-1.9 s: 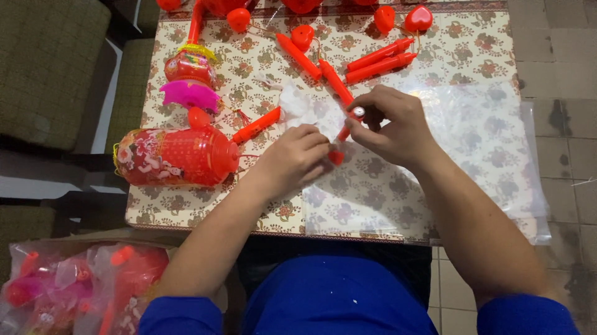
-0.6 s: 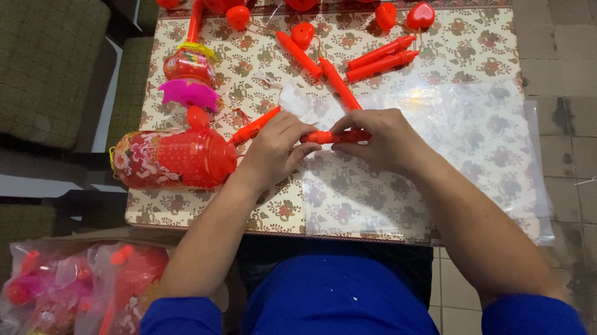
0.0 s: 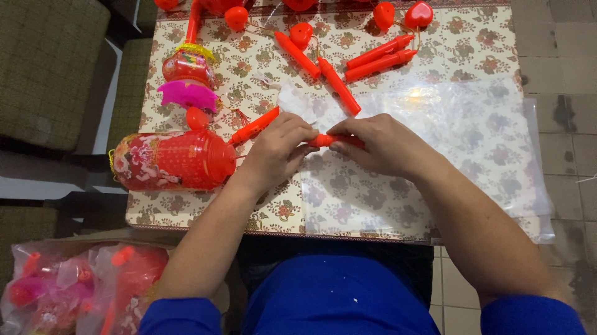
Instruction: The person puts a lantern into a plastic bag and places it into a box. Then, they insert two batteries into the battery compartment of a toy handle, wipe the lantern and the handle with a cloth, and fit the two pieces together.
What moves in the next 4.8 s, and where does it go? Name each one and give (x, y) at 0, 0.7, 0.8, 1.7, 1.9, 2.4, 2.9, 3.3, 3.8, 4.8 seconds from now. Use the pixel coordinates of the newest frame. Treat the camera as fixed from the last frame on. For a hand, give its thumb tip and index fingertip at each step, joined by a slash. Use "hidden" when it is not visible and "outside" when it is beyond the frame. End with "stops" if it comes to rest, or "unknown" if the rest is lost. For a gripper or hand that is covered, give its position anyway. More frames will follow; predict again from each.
right hand: (336, 145)/(335, 136) (334, 151)/(331, 133) (338, 152)/(337, 135) (340, 152)/(346, 131) (340, 146)/(343, 133) (339, 148)/(344, 136) (338, 155)/(340, 128) (341, 150)/(346, 132) (341, 145)/(344, 134) (339, 141)/(348, 148)

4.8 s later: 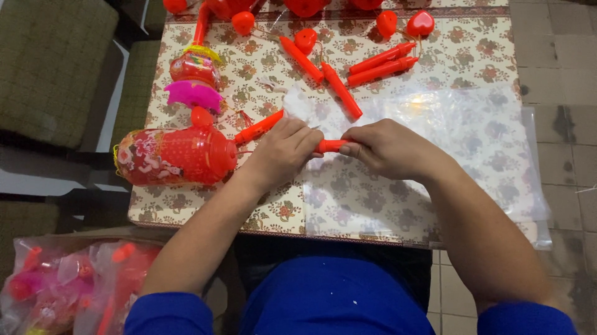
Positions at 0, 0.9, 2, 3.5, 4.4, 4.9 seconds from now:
red tube handle: (343, 146) (343, 145) (349, 144) (326, 173) (332, 186) (313, 169)
small red handle cap: (320, 146) (317, 145) (319, 144) (303, 170) (297, 168) (294, 163)
left hand: (326, 153)/(320, 137) (325, 154)/(318, 135) (325, 153)/(320, 131) (303, 167)/(310, 158) (292, 170)/(302, 161) (288, 162)/(299, 152)
right hand: (340, 144)/(349, 151) (339, 142)/(347, 154) (340, 145)/(341, 147) (318, 172)/(328, 182) (310, 176)/(314, 197) (306, 167)/(308, 180)

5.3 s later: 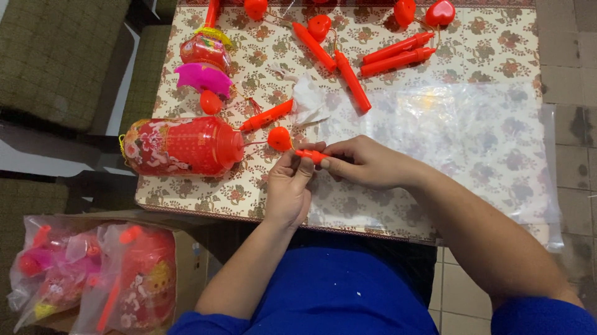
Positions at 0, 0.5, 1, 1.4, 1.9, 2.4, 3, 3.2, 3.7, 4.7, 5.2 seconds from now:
red tube handle: (326, 161) (328, 160) (326, 160) (327, 160) (329, 160) (335, 161) stops
left hand: (311, 157)/(313, 144) (307, 152)/(311, 140) (307, 154)/(309, 147) (307, 154)/(302, 157) (311, 154)/(303, 157) (311, 152)/(310, 148) (313, 154)/(312, 150) (314, 155)/(312, 151) (312, 155)/(306, 157) (312, 154)/(312, 143) (312, 154)/(312, 144)
right hand: (319, 159)/(332, 178) (323, 159)/(333, 174) (320, 158)/(337, 176) (318, 161)/(329, 173) (320, 161)/(324, 170) (323, 172)/(328, 172) (324, 171)/(336, 177) (322, 173)/(335, 183) (319, 173)/(333, 182) (326, 172)/(339, 174) (326, 173)/(338, 173)

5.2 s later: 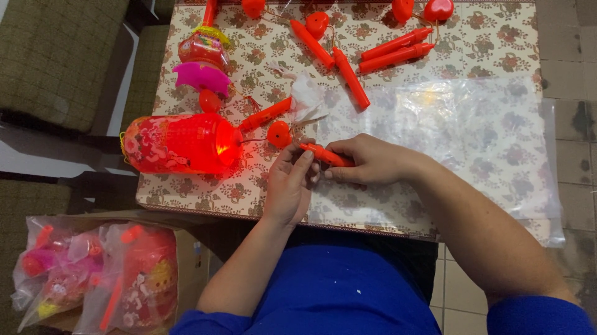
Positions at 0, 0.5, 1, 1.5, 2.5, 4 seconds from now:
right hand: (325, 170)/(337, 170) (323, 171)/(340, 171) (325, 168)/(339, 169) (326, 170)/(338, 172) (324, 170)/(341, 170) (321, 158)/(337, 173)

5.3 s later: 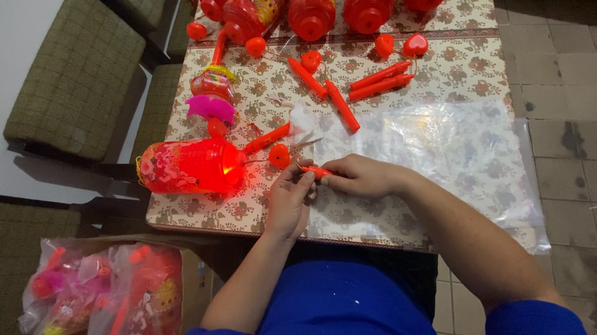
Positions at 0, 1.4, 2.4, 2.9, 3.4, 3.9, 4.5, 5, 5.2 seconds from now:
red tube handle: (327, 175) (331, 164) (342, 153) (340, 155) (349, 156) (345, 152) stops
small red handle cap: (312, 170) (311, 160) (325, 153) stops
left hand: (313, 173)/(311, 162) (313, 168)/(315, 161) (332, 157)/(328, 142) (334, 158)/(330, 143) (332, 161)/(319, 155) (327, 153)/(312, 155) (328, 157)/(316, 154) stops
right hand: (316, 176)/(334, 190) (329, 164)/(346, 183) (335, 155)/(331, 160) (338, 155)/(335, 166) (336, 162)/(331, 156) (335, 153)/(338, 151) (338, 162)/(338, 141) (336, 158)/(334, 151) (339, 160)/(340, 146)

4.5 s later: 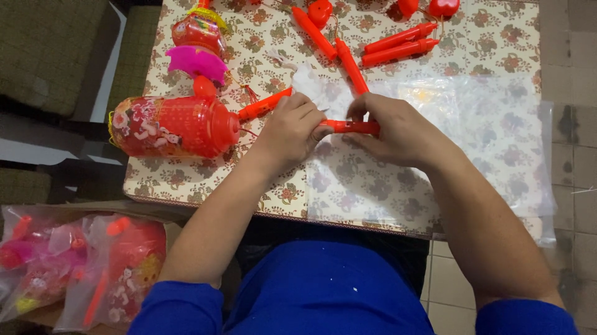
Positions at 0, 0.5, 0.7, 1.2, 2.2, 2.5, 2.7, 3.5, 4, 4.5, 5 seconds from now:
red tube handle: (356, 128) (352, 127) (352, 127) (353, 123) (358, 112) (340, 121) (340, 116) (336, 117) (321, 115) (314, 112) (303, 97)
small red handle cap: (326, 125) (327, 125) (329, 126) (326, 122) (339, 137) (335, 154) stops
blue battery: hidden hidden hidden hidden (347, 108) (369, 107) (371, 110) (369, 115) (357, 123) (357, 133) (358, 114)
left hand: (334, 130)/(319, 126) (336, 128)/(316, 128) (338, 129)/(316, 129) (335, 127)/(320, 121) (335, 130)/(329, 110) (341, 135)/(343, 107) (331, 128)/(336, 106) (330, 126)/(331, 109) (324, 120)/(315, 102) (315, 115)/(306, 82) (281, 95)/(283, 77)
right hand: (345, 137)/(347, 112) (343, 132)/(341, 123) (345, 135)/(349, 118) (345, 133)/(343, 116) (349, 124)/(351, 105) (345, 124)/(346, 104) (344, 125)/(345, 108) (342, 128)/(342, 110) (341, 141)/(340, 117) (336, 153)/(335, 131) (345, 126)/(344, 116)

